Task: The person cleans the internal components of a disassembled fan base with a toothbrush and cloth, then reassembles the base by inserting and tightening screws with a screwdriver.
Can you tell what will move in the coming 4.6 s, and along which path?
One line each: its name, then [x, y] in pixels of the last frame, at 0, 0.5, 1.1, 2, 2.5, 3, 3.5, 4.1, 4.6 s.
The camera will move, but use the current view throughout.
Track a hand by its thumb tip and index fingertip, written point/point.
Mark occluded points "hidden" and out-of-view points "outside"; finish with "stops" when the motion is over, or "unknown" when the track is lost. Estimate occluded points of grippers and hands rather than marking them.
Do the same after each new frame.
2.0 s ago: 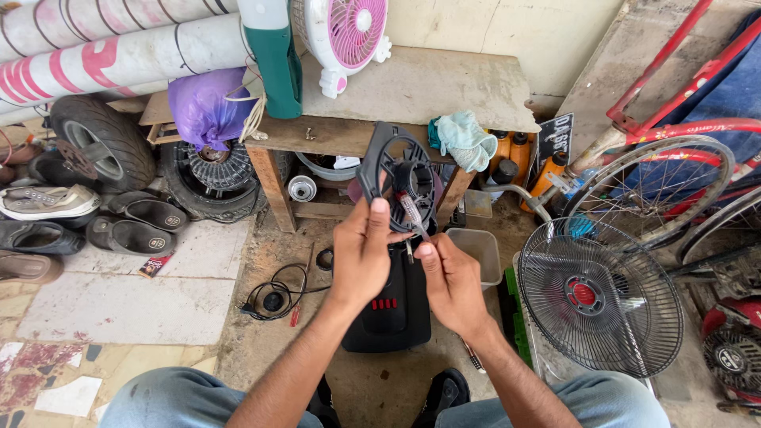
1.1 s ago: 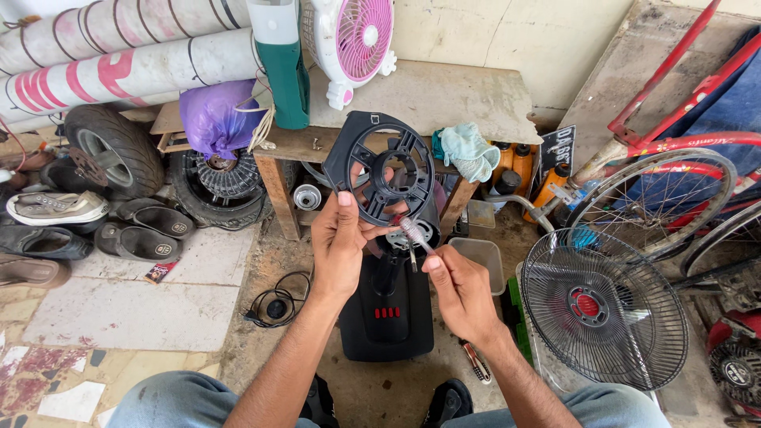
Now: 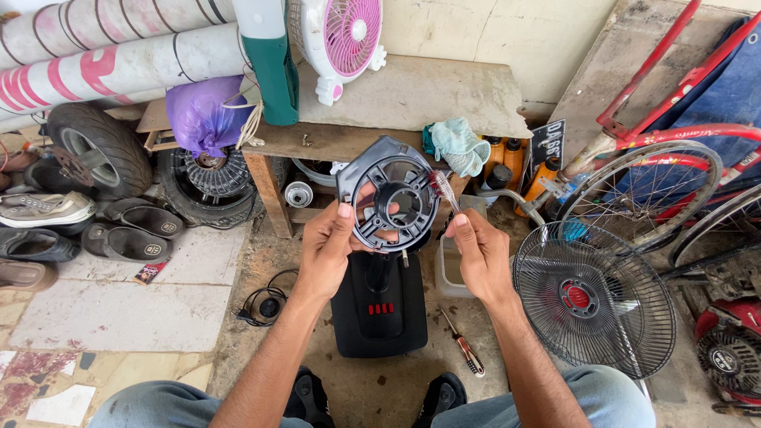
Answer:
black round plastic motor cover: [389, 197] [408, 221] [414, 224] [442, 189] [391, 209] [392, 221] [394, 234] [389, 222] [370, 191]
red toothbrush: [455, 209] [444, 214] [451, 213] [501, 218] [453, 216] [443, 214] [468, 221] [458, 216] [434, 242]
left hand: [344, 207]/[372, 187] [382, 230]/[399, 211] [387, 234]/[404, 216] [412, 251]/[375, 173] [340, 193]/[376, 183] [348, 198]/[379, 195] [357, 194]/[389, 211] [324, 187]/[379, 198] [295, 185]/[342, 169]
right hand: [462, 217]/[451, 240] [450, 223]/[455, 249] [463, 223]/[459, 250] [473, 222]/[462, 204] [452, 236]/[459, 202] [448, 224]/[444, 204] [475, 234]/[470, 214] [463, 228]/[461, 204] [437, 257]/[437, 234]

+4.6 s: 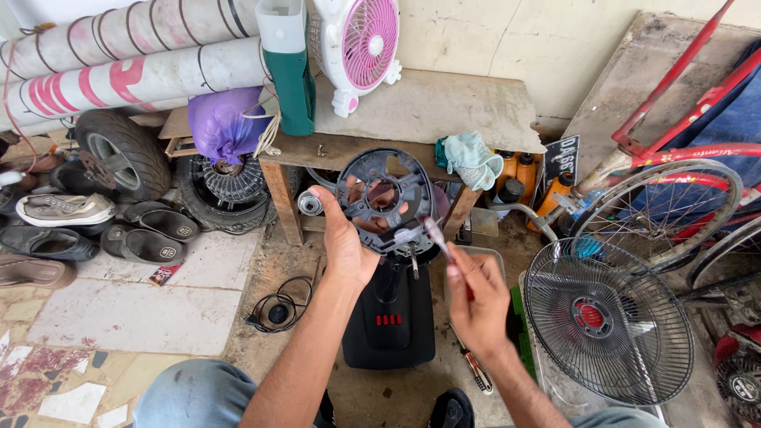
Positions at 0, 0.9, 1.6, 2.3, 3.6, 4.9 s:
black round plastic motor cover: [385, 200] [384, 193] [394, 202] [396, 205] [420, 233] [410, 229]
red toothbrush: [447, 253] [444, 254] [448, 262] [431, 274] [429, 262] [449, 256]
left hand: [311, 192]/[358, 177] [315, 188]/[360, 171] [334, 186]/[374, 177] [341, 188]/[372, 180] [353, 203]/[405, 204] [357, 192]/[398, 192]
right hand: [450, 268]/[451, 245] [447, 269]/[446, 246] [458, 276]/[448, 256] [440, 286]/[426, 262] [440, 277]/[428, 255] [464, 273]/[453, 251]

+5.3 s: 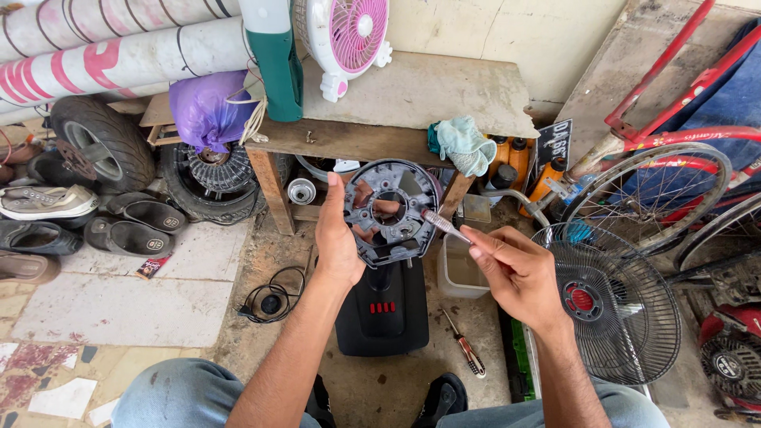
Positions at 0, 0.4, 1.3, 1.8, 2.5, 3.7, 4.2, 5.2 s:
black round plastic motor cover: [390, 210] [384, 208] [355, 197] [410, 222] [385, 213] [341, 194] [337, 196] [384, 211]
red toothbrush: [464, 239] [459, 243] [415, 255] [426, 260] [453, 257] [418, 157] stops
pale blue cloth: [465, 144] [465, 144] [465, 144] [465, 144] [465, 144] [453, 137] [519, 140] [399, 226]
left hand: [331, 179]/[367, 178] [324, 180]/[359, 174] [291, 190]/[331, 181] [376, 206]/[398, 196] [325, 179]/[361, 180] [283, 171]/[326, 167] [270, 167]/[322, 165] [361, 206]/[390, 194]
right hand: [471, 256]/[463, 232] [468, 256]/[459, 232] [427, 273]/[416, 250] [443, 272]/[428, 252] [472, 270]/[456, 249] [454, 154]/[465, 131] [554, 133]/[528, 128] [392, 263]/[381, 223]

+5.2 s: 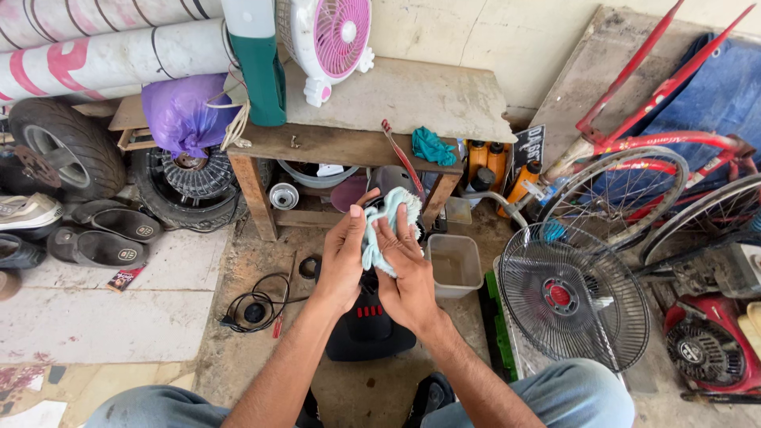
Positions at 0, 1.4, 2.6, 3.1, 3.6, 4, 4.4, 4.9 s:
black round plastic motor cover: [376, 214] [384, 243] [384, 249] [388, 257] [376, 239] [370, 226] [367, 225] [411, 241]
pale blue cloth: [391, 228] [468, 242] [437, 246] [394, 262] [478, 235] [403, 275] [391, 284] [483, 253]
left hand: [354, 210]/[381, 197] [336, 227]/[370, 209] [358, 207]/[397, 206] [381, 215]/[408, 216] [343, 201]/[372, 191] [322, 198]/[351, 178] [324, 201]/[347, 180] [464, 299]/[468, 248]
right hand: [384, 265]/[373, 226] [473, 239]/[474, 218] [433, 246]/[433, 233] [393, 273]/[393, 256] [471, 232]/[468, 211] [407, 284]/[402, 266] [393, 292]/[390, 275] [500, 227]/[464, 220]

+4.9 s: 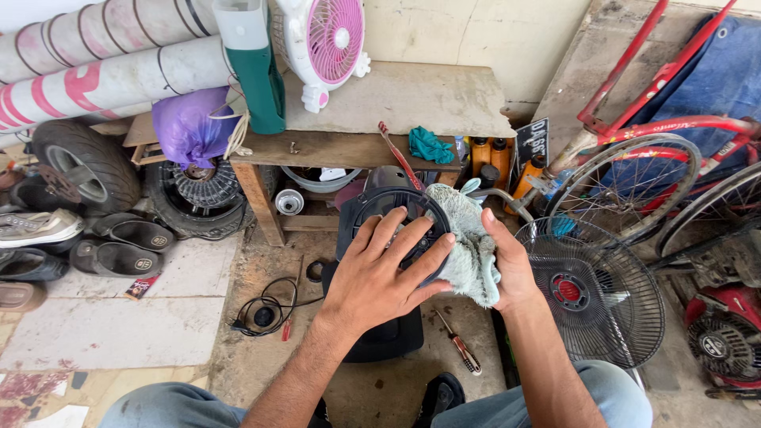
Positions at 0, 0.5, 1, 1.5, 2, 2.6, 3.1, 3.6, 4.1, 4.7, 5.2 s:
black round plastic motor cover: [398, 232] [431, 232] [407, 232] [395, 232] [385, 235] [391, 262] [392, 258] [385, 213] [380, 220] [380, 212] [379, 222]
pale blue cloth: [467, 241] [473, 244] [477, 234] [413, 231] [430, 245] [414, 226] [423, 221] [395, 238] [393, 271] [407, 258] [483, 240]
left hand: [450, 288]/[452, 236] [448, 308]/[423, 217] [373, 207]/[389, 207] [381, 210]/[385, 216] [356, 204]/[375, 214] [339, 204]/[399, 236] [348, 204]/[390, 232] [357, 217]/[366, 218] [332, 214]/[353, 222] [336, 200]/[346, 209] [337, 203]/[341, 213]
right hand: [487, 216]/[454, 211] [471, 239]/[454, 210] [467, 224]/[464, 220] [410, 243]/[407, 221] [441, 219]/[430, 222] [418, 239]/[406, 229] [430, 230]/[424, 217] [392, 247]/[391, 232] [387, 274]/[385, 264] [397, 252]/[403, 248] [500, 230]/[495, 212]

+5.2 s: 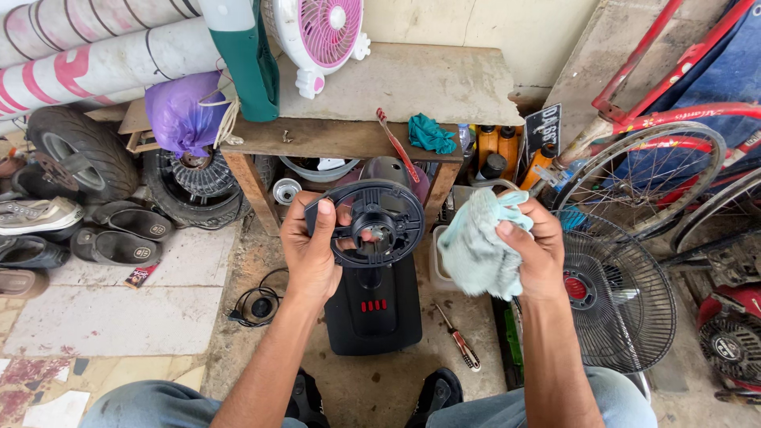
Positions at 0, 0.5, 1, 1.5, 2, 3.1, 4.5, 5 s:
black round plastic motor cover: [371, 224] [386, 235] [389, 247] [387, 246] [390, 242] [384, 237] [369, 210] [409, 237]
pale blue cloth: [483, 243] [434, 246] [458, 233] [449, 253] [431, 235] [430, 254] [441, 133] [441, 133]
left hand: [325, 204]/[330, 213] [361, 219]/[356, 226] [374, 217]/[367, 228] [387, 227]/[372, 230] [378, 226]/[374, 233] [342, 215]/[350, 228] [316, 191]/[328, 203] [374, 229]/[379, 234]
right hand: [500, 232]/[496, 213] [430, 236]/[439, 230] [452, 227]/[460, 216] [435, 247]/[441, 235] [424, 224]/[438, 223] [432, 227]/[436, 224] [424, 164]/[407, 162] [453, 235]/[445, 212]

